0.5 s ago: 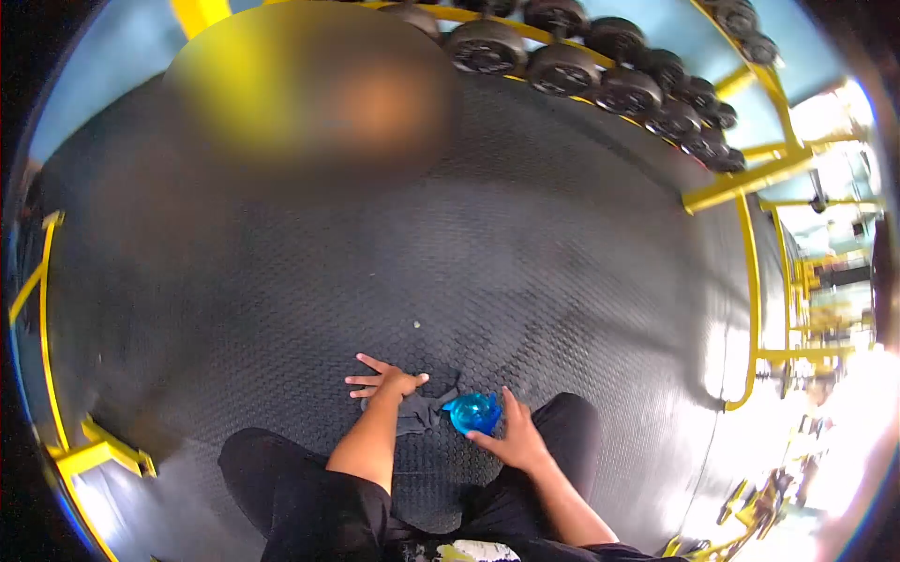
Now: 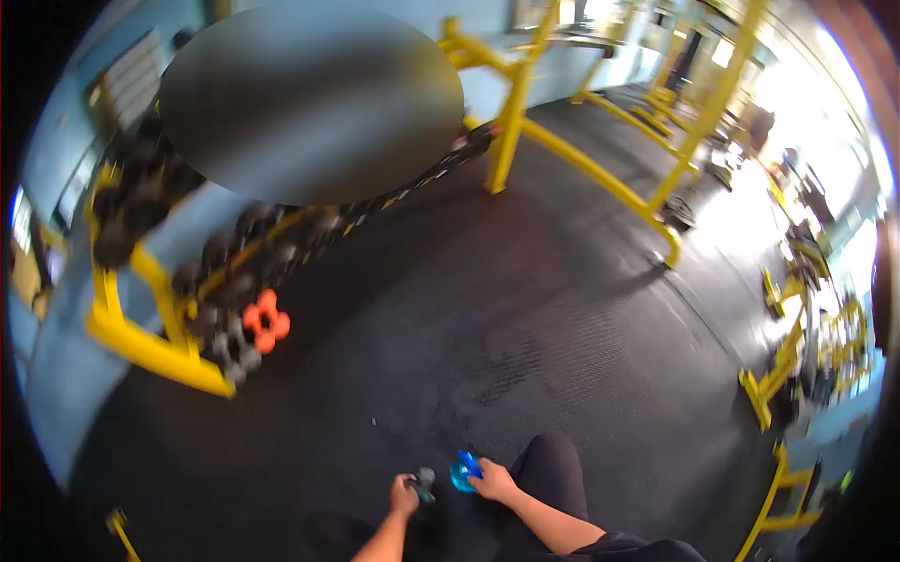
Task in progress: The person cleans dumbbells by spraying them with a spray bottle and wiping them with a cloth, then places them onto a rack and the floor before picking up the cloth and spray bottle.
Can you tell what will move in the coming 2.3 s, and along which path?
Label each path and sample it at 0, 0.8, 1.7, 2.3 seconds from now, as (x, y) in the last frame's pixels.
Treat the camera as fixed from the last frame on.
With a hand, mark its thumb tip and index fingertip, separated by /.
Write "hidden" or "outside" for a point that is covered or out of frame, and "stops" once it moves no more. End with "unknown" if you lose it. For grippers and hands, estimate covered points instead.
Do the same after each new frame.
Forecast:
blue spray bottle: (465, 473) outside hidden (846, 441)
dark gray cloth: (422, 486) outside (818, 496) (845, 438)
left hand: (409, 487)/(411, 478) outside/(718, 558) (821, 486)/(823, 470) (844, 443)/(844, 439)
right hand: (469, 477)/(477, 468) outside unknown

